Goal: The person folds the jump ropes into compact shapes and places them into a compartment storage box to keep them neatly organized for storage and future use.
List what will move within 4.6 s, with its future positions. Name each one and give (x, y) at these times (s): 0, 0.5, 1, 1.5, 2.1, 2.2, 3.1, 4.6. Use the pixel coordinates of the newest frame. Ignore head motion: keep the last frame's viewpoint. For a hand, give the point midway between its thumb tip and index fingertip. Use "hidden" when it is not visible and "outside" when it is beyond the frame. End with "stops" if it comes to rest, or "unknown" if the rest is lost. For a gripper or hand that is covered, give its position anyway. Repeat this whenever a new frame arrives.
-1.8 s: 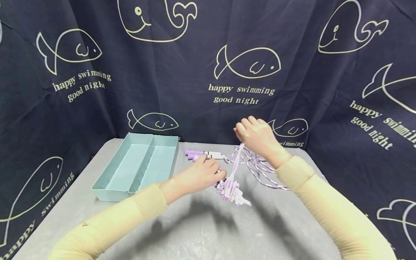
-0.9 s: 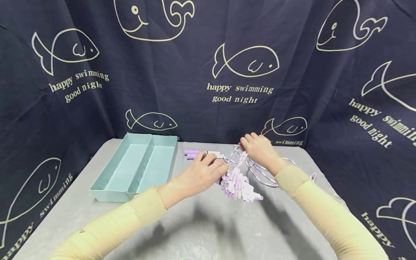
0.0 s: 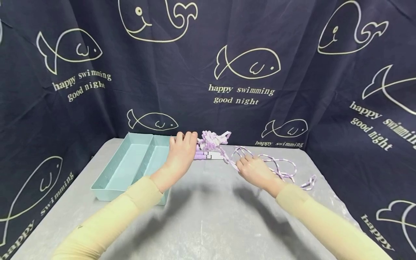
purple and white beaded jump rope: (209, 142) (205, 143) (207, 148) (211, 147) (216, 161) (218, 166) (239, 206) (223, 150)
left hand: (196, 138) (192, 141) (197, 145) (201, 144) (211, 157) (214, 161) (233, 186) (211, 151)
right hand: (244, 168) (244, 166) (244, 155) (239, 159) (231, 160) (231, 158) (237, 131) (248, 169)

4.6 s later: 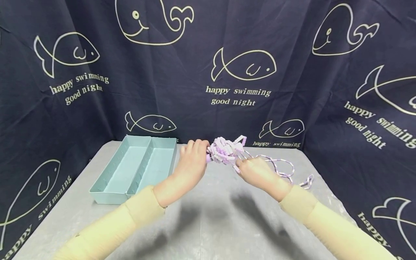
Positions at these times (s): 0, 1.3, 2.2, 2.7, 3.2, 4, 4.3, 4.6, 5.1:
purple and white beaded jump rope: (220, 151) (216, 156) (223, 161) (223, 162) (221, 162) (219, 157) stops
right hand: (245, 169) (232, 172) (243, 148) (240, 147) (234, 151) (231, 152) (230, 155) (232, 156) (232, 152)

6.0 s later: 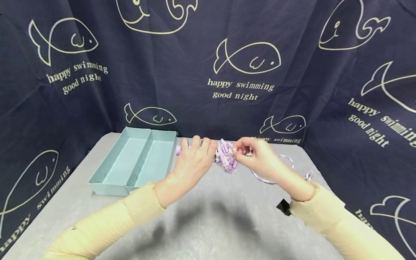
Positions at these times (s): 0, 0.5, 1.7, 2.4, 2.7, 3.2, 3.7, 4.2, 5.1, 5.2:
purple and white beaded jump rope: (223, 155) (222, 151) (221, 157) (203, 148) (192, 140) (172, 136) (150, 143) (140, 148) (139, 156) (139, 156)
purple and white beaded jump rope: (263, 178) (263, 178) (263, 178) (263, 178) (263, 178) (263, 178) (263, 178) (263, 178) (256, 158) (256, 158)
left hand: (213, 145) (211, 141) (206, 152) (185, 150) (170, 150) (145, 147) (129, 153) (124, 159) (125, 166) (126, 166)
right hand: (241, 154) (241, 146) (238, 157) (233, 141) (226, 138) (215, 143) (212, 147) (211, 152) (212, 156) (212, 156)

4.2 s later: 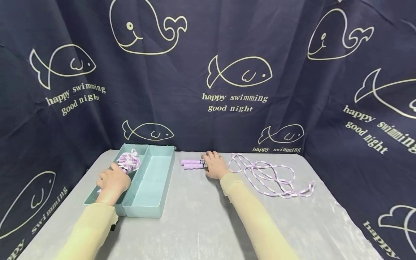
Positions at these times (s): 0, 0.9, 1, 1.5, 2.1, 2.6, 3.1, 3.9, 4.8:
purple and white beaded jump rope: (126, 165) (127, 173) (127, 173) (114, 179) stops
purple and white beaded jump rope: (250, 169) (249, 169) (249, 169) (248, 169) (248, 165) (206, 154) (199, 156) (205, 170) (211, 164)
left hand: (121, 175) (122, 182) (123, 182) (124, 169) (157, 162) (189, 158) (205, 155) (203, 158) (196, 156)
right hand: (208, 164) (210, 168) (210, 168) (212, 165) (217, 159) (219, 154) (219, 156) (223, 169) (234, 168)

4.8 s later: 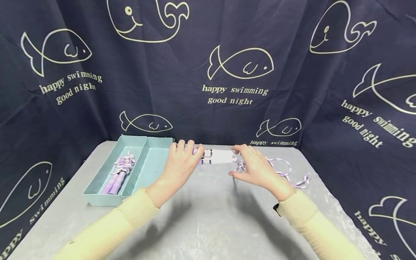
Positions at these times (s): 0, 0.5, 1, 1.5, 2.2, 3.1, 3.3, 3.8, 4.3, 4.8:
purple and white beaded jump rope: (226, 157) (226, 150) (224, 140) (216, 131) (218, 146) (234, 152) (235, 152) (239, 161) (242, 169) (238, 165)
left hand: (197, 149) (194, 139) (184, 131) (174, 124) (180, 131) (188, 133) (199, 133) (224, 143) (227, 155) (216, 150)
right hand: (235, 161) (239, 166) (246, 166) (252, 162) (250, 136) (255, 90) (244, 102) (233, 110) (236, 110) (245, 117)

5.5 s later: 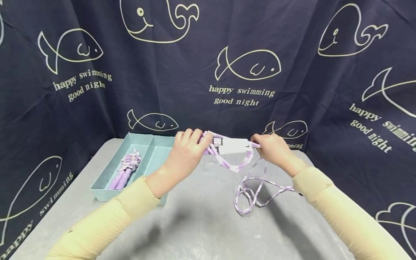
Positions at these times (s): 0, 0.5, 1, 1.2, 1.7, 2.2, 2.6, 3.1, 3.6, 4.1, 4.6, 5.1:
purple and white beaded jump rope: (235, 150) (220, 137) (208, 134) (208, 136) (208, 136) (225, 165) (240, 186) (244, 197) (246, 187) (237, 157) (223, 136) (195, 121)
left hand: (208, 136) (193, 128) (186, 129) (186, 132) (188, 136) (203, 156) (219, 169) (225, 174) (226, 165) (214, 146) (200, 136) (176, 124)
right hand: (261, 144) (262, 159) (250, 171) (247, 172) (249, 168) (258, 134) (267, 115) (270, 115) (263, 134) (253, 157) (261, 164) (262, 175)

